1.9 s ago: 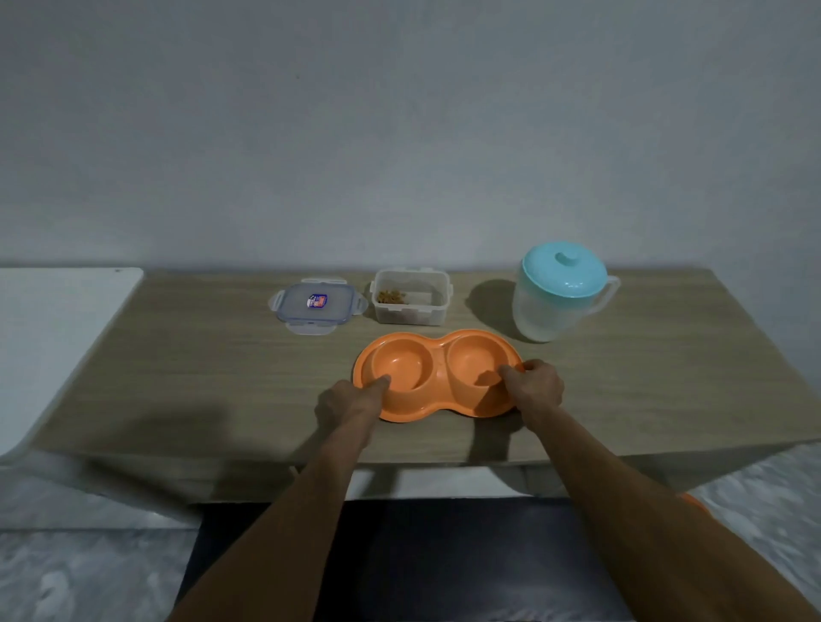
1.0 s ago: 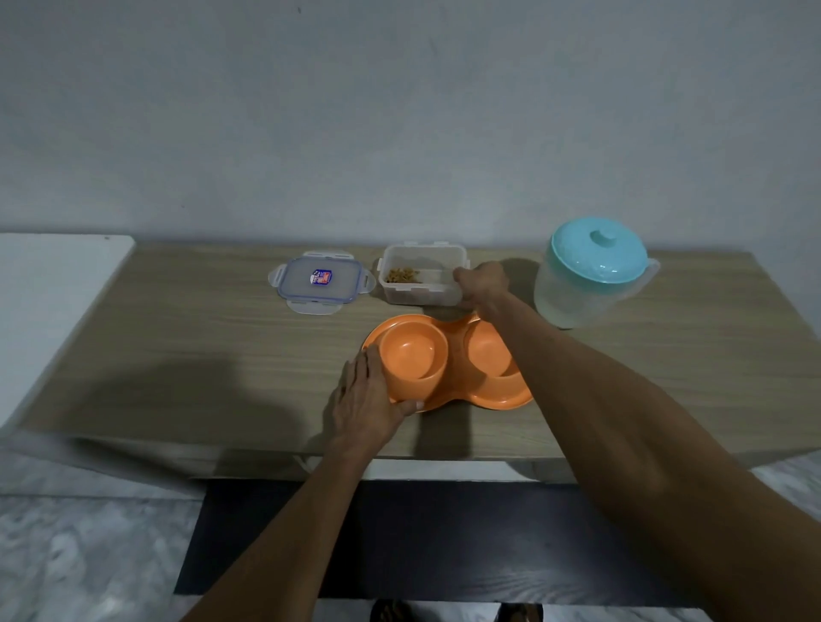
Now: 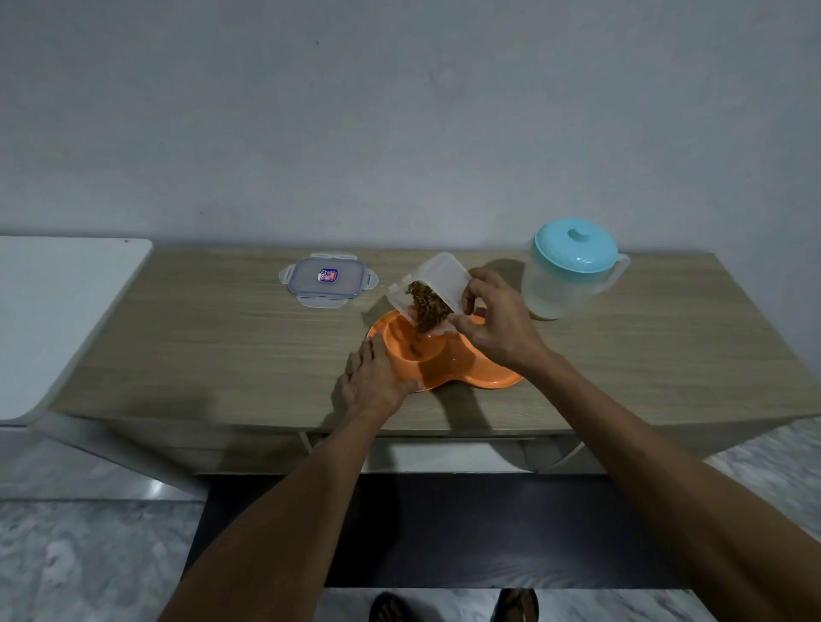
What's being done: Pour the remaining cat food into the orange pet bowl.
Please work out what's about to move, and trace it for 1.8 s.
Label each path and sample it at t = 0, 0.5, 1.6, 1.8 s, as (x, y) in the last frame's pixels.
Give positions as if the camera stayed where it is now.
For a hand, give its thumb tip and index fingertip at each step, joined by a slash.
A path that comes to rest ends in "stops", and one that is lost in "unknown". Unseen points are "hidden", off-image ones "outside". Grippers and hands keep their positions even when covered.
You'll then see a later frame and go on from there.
clear plastic food box: (431, 294) (424, 299) (421, 267) (422, 269)
right hand: (453, 320)/(467, 312) (446, 332)/(463, 321) (448, 271)/(456, 273) (452, 274)/(457, 276)

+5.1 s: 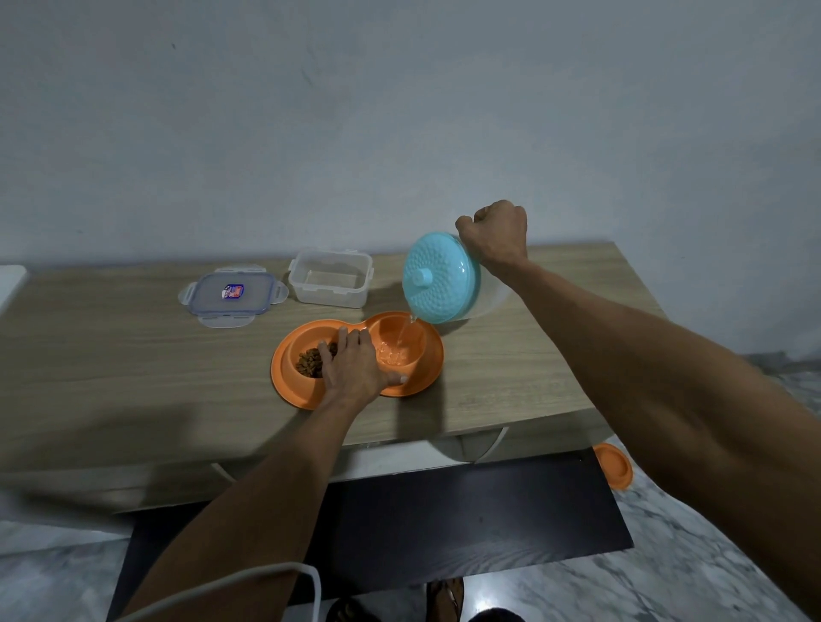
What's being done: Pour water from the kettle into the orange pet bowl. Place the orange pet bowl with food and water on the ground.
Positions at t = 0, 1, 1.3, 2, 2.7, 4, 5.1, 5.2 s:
orange double pet bowl: (359, 358) (359, 358) (359, 358) (359, 358) (359, 358) (366, 365) outside outside
left hand: (407, 376)/(363, 329) (407, 376)/(362, 329) (407, 375)/(362, 329) (406, 374)/(363, 328) (406, 373)/(365, 329) (311, 366)/(294, 383) (751, 417)/(694, 406) (808, 418)/(748, 406)
right hand: (471, 226)/(490, 237) (470, 225)/(488, 236) (474, 232)/(492, 240) (497, 251)/(503, 258) (493, 255)/(494, 263) (427, 350)/(441, 360) outside outside

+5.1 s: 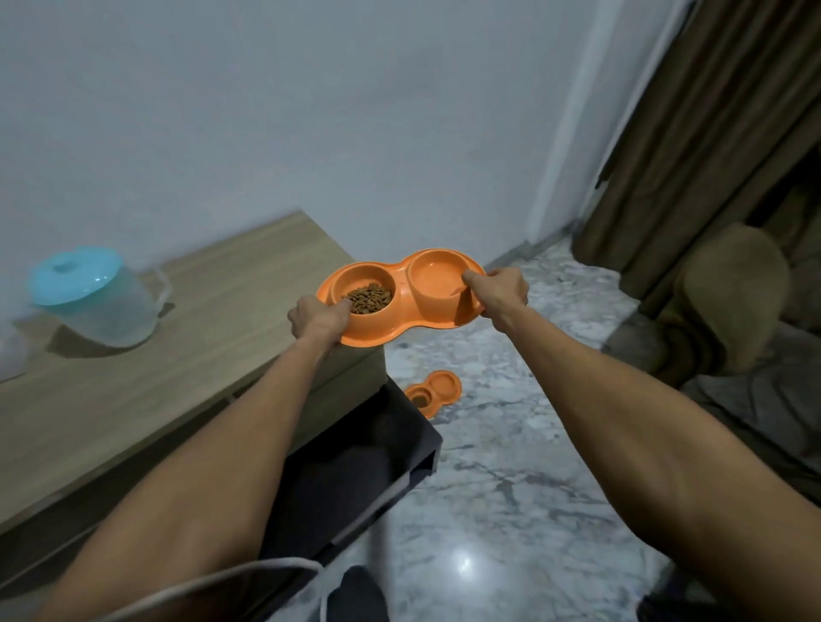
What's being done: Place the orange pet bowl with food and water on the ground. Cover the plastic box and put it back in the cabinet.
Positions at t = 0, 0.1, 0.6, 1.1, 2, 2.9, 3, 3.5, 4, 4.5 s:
orange double pet bowl: (403, 296) (436, 280) (522, 221) (517, 242) (491, 352) (490, 351) (490, 351) (490, 351) hidden hidden
left hand: (348, 300)/(326, 312) (384, 282)/(362, 293) (480, 226)/(465, 235) (491, 247)/(482, 266) (473, 367)/(473, 370) (464, 332)/(450, 346) (460, 313)/(445, 330) (423, 243)/(401, 257) (263, 305)/(231, 337) (21, 388)/outside
right hand: (464, 273)/(475, 290) (497, 261)/(507, 276) (568, 207)/(578, 217) (545, 233)/(551, 236) (506, 345)/(511, 344) (496, 309)/(497, 311) (491, 292)/(492, 296) (452, 223)/(451, 228) (330, 255)/(337, 261) (115, 333)/(119, 340)

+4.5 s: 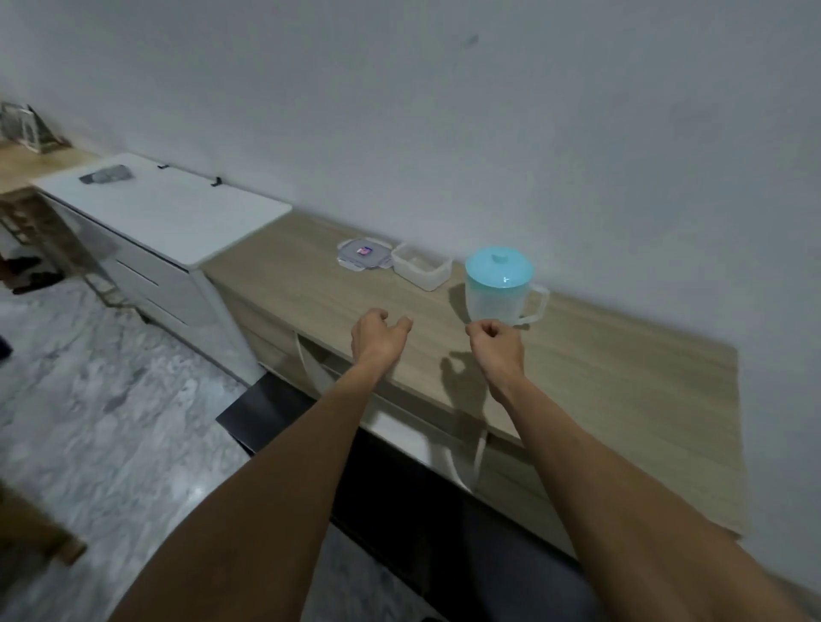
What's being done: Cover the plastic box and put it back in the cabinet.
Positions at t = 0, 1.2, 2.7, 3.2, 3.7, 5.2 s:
clear box lid with blue rim and label: (364, 253) (365, 252) (422, 244) (425, 255) stops
left hand: (408, 315)/(385, 314) (359, 255)/(355, 244) (402, 230)/(397, 226) (409, 239)/(404, 237) (409, 244)/(402, 246) (403, 249)/(396, 244)
right hand: (472, 327)/(469, 334) (442, 268)/(449, 276) (446, 268)/(439, 265) (437, 265)/(442, 262) (436, 253)/(464, 253) (417, 254)/(454, 249)

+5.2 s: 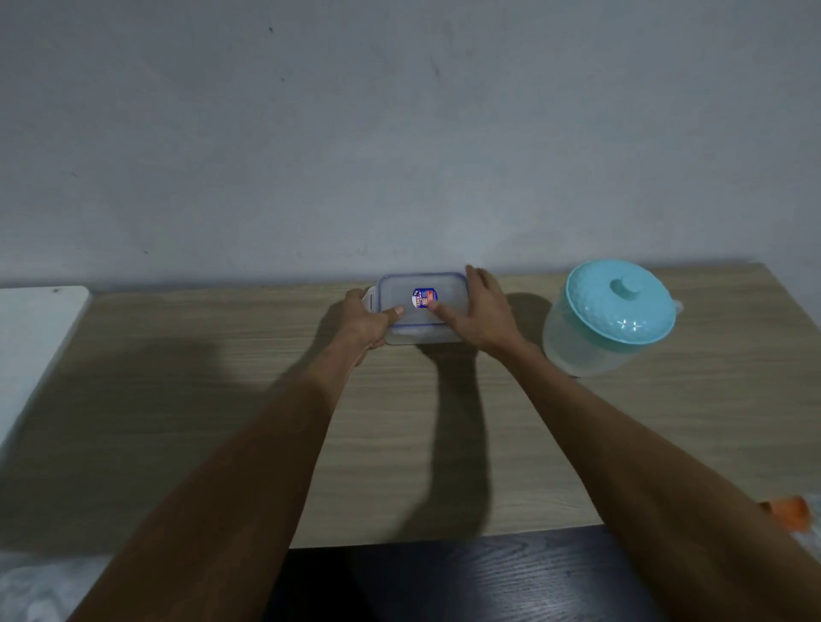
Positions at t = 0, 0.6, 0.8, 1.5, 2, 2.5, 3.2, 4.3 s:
clear plastic food box: (422, 323) (424, 323) (424, 322) (421, 361) (432, 572) outside (377, 493) (371, 554)
clear box lid with blue rim and label: (423, 299) (425, 299) (424, 298) (421, 334) (429, 535) outside (374, 473) (370, 544)
left hand: (402, 307)/(369, 295) (403, 305)/(377, 308) (398, 304)/(382, 314) (393, 345)/(387, 350) (378, 579)/(359, 549) outside (344, 509)/(337, 497) (333, 617)/(330, 598)
right hand: (432, 306)/(470, 272) (459, 301)/(462, 307) (460, 300)/(461, 309) (464, 338)/(460, 338) (517, 562)/(496, 546) outside (414, 487)/(424, 475) (459, 573)/(451, 568)

